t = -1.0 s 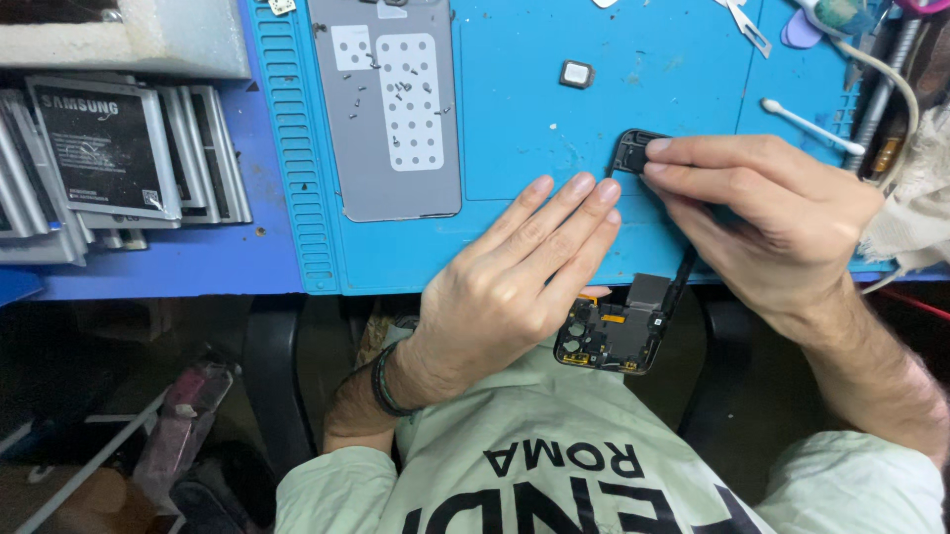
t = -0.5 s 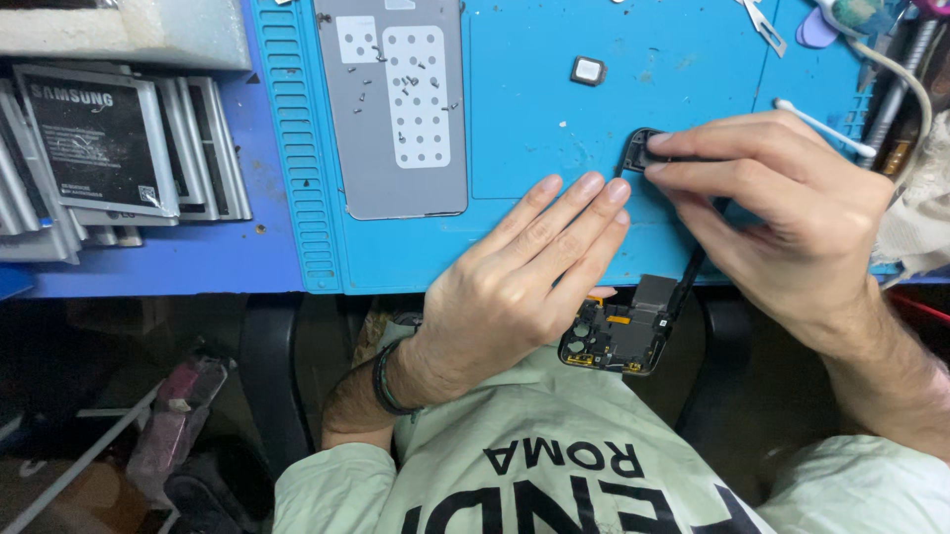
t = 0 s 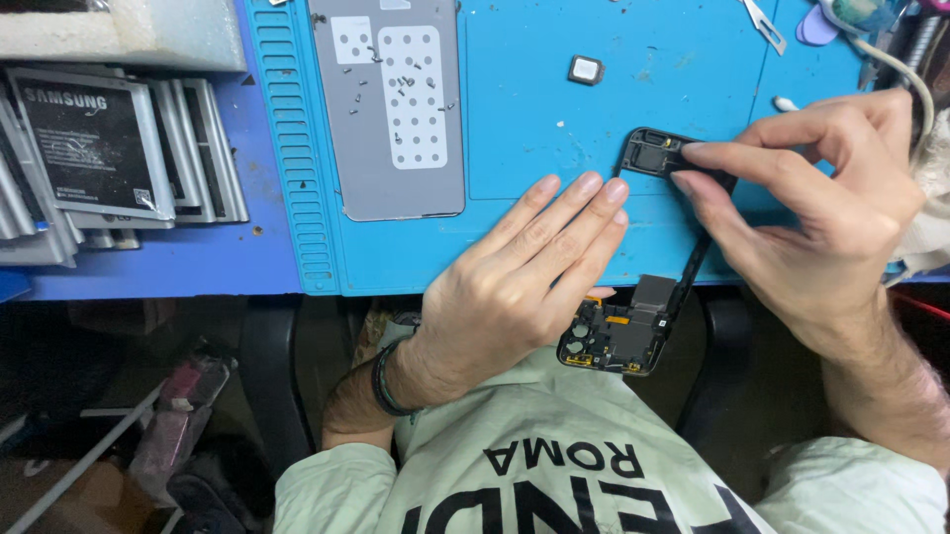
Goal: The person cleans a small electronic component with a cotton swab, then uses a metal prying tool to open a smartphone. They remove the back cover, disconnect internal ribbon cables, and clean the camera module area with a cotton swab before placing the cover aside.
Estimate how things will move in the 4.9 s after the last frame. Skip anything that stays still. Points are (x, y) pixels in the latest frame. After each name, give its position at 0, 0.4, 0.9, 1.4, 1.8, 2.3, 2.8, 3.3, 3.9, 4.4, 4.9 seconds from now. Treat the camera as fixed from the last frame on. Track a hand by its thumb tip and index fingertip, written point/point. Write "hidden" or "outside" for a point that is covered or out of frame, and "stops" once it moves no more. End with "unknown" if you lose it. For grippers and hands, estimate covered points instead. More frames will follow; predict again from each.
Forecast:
black phone midframe: (647, 252) (646, 250) (648, 252) (649, 255) (669, 276) (665, 268) (677, 258) (626, 190) (571, 187) (564, 193) (620, 229)
left hand: (627, 278)/(623, 216) (627, 277)/(623, 215) (628, 284)/(623, 215) (629, 281)/(624, 216) (598, 266)/(627, 216) (638, 305)/(627, 214) (576, 267)/(629, 224) (542, 340)/(576, 184) (674, 238)/(651, 70) (665, 250)/(628, 70) (434, 296)/(288, 174)
right hand: (681, 153)/(699, 144) (657, 151)/(677, 146) (671, 161)/(686, 146) (663, 207)/(650, 166) (793, 128)/(763, 118) (655, 156)/(674, 108) (715, 132)/(708, 93) (794, 130)/(811, 85) (702, 194)/(732, 146) (692, 190)/(722, 146) (723, 187)/(743, 143)

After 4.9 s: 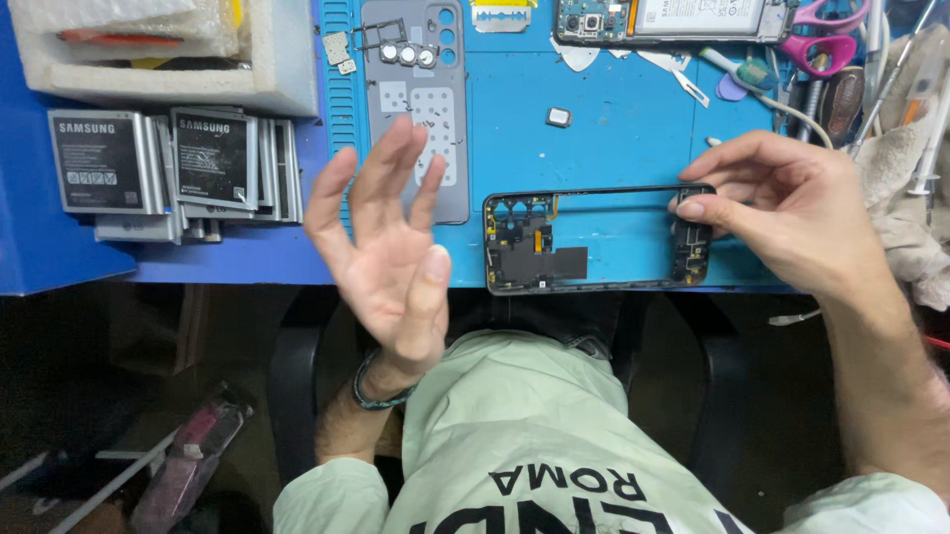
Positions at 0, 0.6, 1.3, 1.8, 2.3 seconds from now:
small square speaker component: (558, 116) (558, 116) (552, 119) (475, 72) (366, 6)
left hand: (443, 251)/(352, 157) (431, 240)/(345, 202) (478, 241)/(482, 229) (481, 239)/(486, 227) (481, 237)/(487, 223)
right hand: (681, 207)/(693, 173) (666, 157)/(686, 140) (553, 114)/(564, 105) unknown

